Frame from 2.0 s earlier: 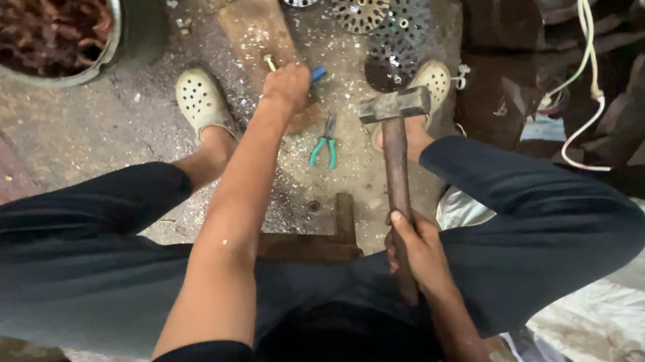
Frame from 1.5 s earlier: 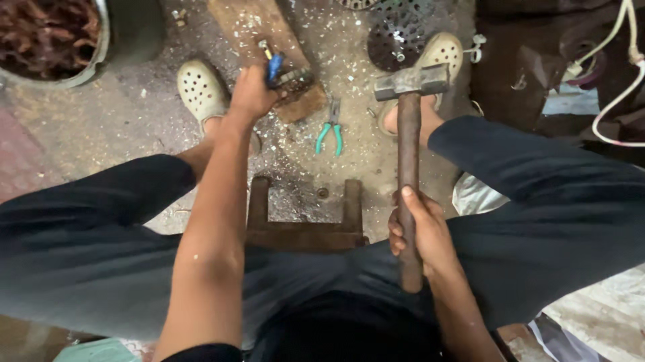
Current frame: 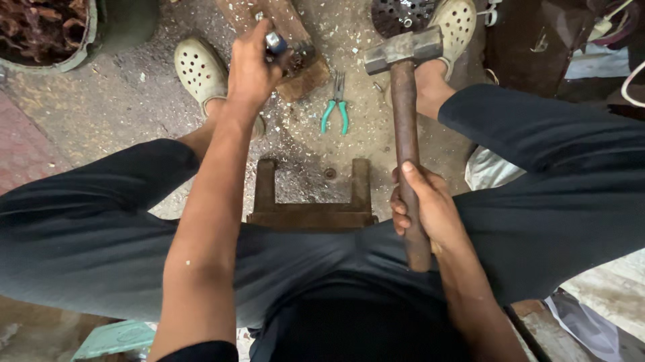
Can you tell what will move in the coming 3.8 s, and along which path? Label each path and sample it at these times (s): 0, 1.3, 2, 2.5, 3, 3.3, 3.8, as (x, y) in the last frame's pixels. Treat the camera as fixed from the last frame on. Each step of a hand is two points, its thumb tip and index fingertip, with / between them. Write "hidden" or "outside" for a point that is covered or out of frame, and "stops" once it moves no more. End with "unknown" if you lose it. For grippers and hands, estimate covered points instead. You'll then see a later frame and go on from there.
wooden-handled sledge hammer: (404, 113) (333, 69) (367, 69) (332, 99) (353, 91) (415, 80) (441, 90)
blue-handled chisel: (275, 48) (287, 65) (295, 75) (299, 90) (280, 70) outside (283, 37)
left hand: (288, 50)/(273, 20) (287, 76)/(291, 56) (294, 92)/(296, 60) (296, 96)/(295, 81) (287, 77)/(287, 56) outside (285, 49)/(273, 35)
right hand: (408, 164)/(393, 181) (361, 138)/(375, 119) (369, 143)/(382, 128) (364, 167)/(380, 147) (374, 162)/(389, 153) (409, 153)/(409, 166) (430, 154)/(418, 168)

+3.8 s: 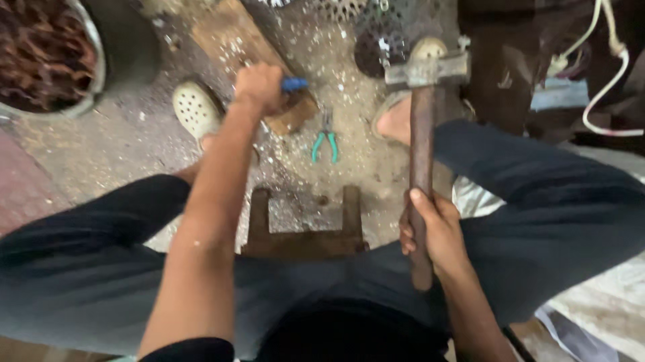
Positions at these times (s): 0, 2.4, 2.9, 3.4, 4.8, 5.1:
wooden-handled sledge hammer: (421, 136) (397, 136) (396, 137) (390, 138) (288, 151) (311, 164)
blue-handled chisel: (283, 85) hidden hidden hidden hidden (283, 105)
left hand: (286, 96)/(274, 84) (265, 103)/(251, 104) unknown
right hand: (415, 192)/(406, 204) (410, 169)/(398, 188) (410, 167)/(396, 187) (402, 168)/(391, 188) (320, 201)/(338, 180) (319, 201)/(337, 173)

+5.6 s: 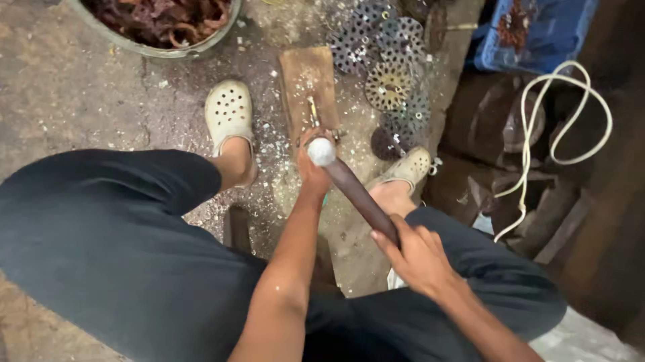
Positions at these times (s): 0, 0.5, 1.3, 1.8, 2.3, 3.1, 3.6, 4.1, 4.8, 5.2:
wooden-handled sledge hammer: (348, 183) (395, 176) (412, 185) (409, 192) (413, 191) (411, 192) (382, 142) (427, 166) (420, 175) (413, 173)
blue-handled chisel: (324, 131) (323, 136) (301, 112) (304, 102) (310, 103) (330, 109) (327, 114) (308, 89) (313, 110) (311, 110)
motor stator with shaft and copper windings: (321, 135) (321, 135) (321, 135) (321, 135) (321, 135) (321, 135) (321, 135) (321, 135) (317, 114) (318, 113)
left hand: (325, 125)/(324, 116) (331, 125)/(323, 119) (301, 121)/(300, 110) (307, 103)/(302, 97) (322, 106)/(312, 104) (336, 122)/(325, 92) (322, 118)/(321, 95) (326, 90)/(315, 89) (304, 118)/(313, 101) (313, 111)/(305, 104)
right hand: (378, 226)/(390, 212) (405, 233)/(409, 234) (411, 228)/(399, 237) (408, 229)/(397, 239) (411, 229)/(398, 239) (409, 229)/(397, 237) (398, 202)/(402, 194) (426, 214)/(416, 221) (420, 216)/(409, 225) (415, 216)/(404, 224)

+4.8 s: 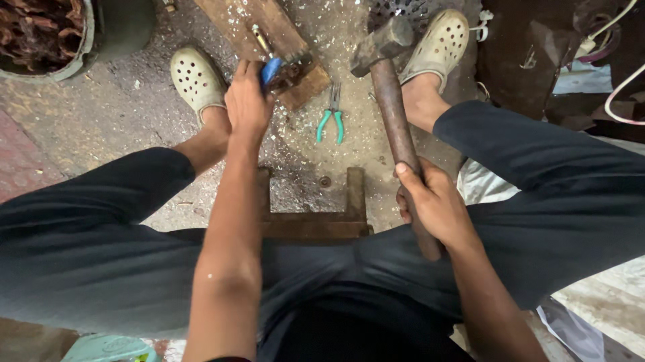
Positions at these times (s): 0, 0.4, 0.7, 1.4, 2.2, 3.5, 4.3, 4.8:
wooden-handled sledge hammer: (392, 111) (383, 110) (386, 116) (381, 117) (367, 112) (328, 145) (321, 133) (330, 141)
blue-handled chisel: (268, 74) (263, 77) (242, 68) (259, 85) (276, 96) hidden hidden (287, 104)
left hand: (263, 88)/(263, 65) (265, 77)/(256, 73) (253, 60)/(251, 64) (270, 79)/(259, 78) (273, 79)/(263, 64) (291, 86)/(274, 80) (283, 87)/(270, 80) (286, 94)/(267, 82)
right hand: (399, 164)/(396, 177) (396, 165)/(392, 176) (395, 166)/(391, 180) (388, 169)/(387, 180) (380, 172)/(384, 182) (355, 194)/(372, 168) (355, 186)/(372, 167) (356, 192)/(368, 198)

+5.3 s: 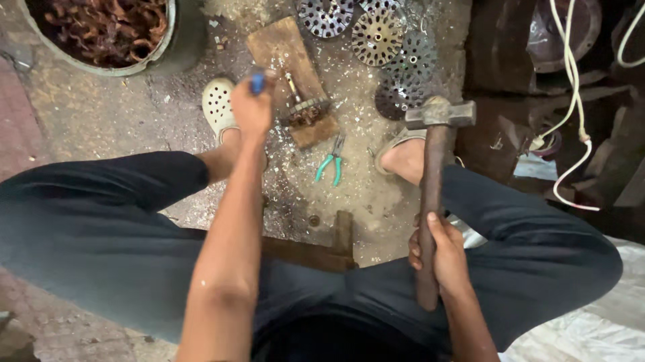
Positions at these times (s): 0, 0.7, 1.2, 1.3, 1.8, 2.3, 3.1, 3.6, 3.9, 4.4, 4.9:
wooden-handled sledge hammer: (433, 169) (422, 167) (417, 171) (419, 172) (420, 173) (421, 171) (417, 171) (415, 173) (415, 176) (374, 139) (335, 111)
blue-handled chisel: (258, 85) (286, 101) (283, 113) (271, 99) (287, 93) (274, 94) (283, 91) (296, 104) (299, 103) (300, 102) (308, 110)
left hand: (264, 81)/(262, 80) (295, 110)/(286, 101) (286, 114)/(284, 105) (285, 101)/(278, 101) (300, 101)/(288, 97) (277, 92)/(272, 86) (288, 94)/(276, 85) (304, 104)/(304, 96) (311, 107)/(307, 97) (310, 109)/(303, 108) (313, 116)/(311, 109)
right hand: (432, 213)/(416, 223) (422, 211)/(407, 223) (420, 212)/(405, 223) (422, 211)/(406, 223) (423, 211)/(408, 225) (423, 209)/(408, 223) (421, 209)/(409, 222) (419, 210)/(406, 222) (417, 213)/(407, 226) (389, 202)/(395, 205) (365, 170)/(379, 151)

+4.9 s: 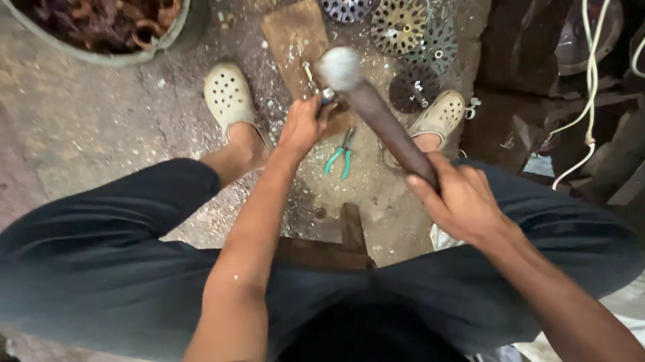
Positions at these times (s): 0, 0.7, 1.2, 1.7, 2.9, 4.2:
wooden-handled sledge hammer: (375, 113) (405, 101) (401, 147) (402, 125) (355, 146) (368, 145)
blue-handled chisel: (324, 101) (328, 114) (332, 117) (332, 124) hidden (316, 112)
left hand: (330, 107)/(328, 99) (330, 118)/(335, 105) (327, 127)/(337, 105) (326, 130)/(339, 100) (330, 131)/(332, 115) (330, 115)/(321, 105)
right hand: (408, 179)/(417, 157) (427, 178)/(433, 168) (420, 187)/(432, 168) (423, 190)/(431, 167) (393, 206)/(406, 191) (370, 181)/(365, 194)

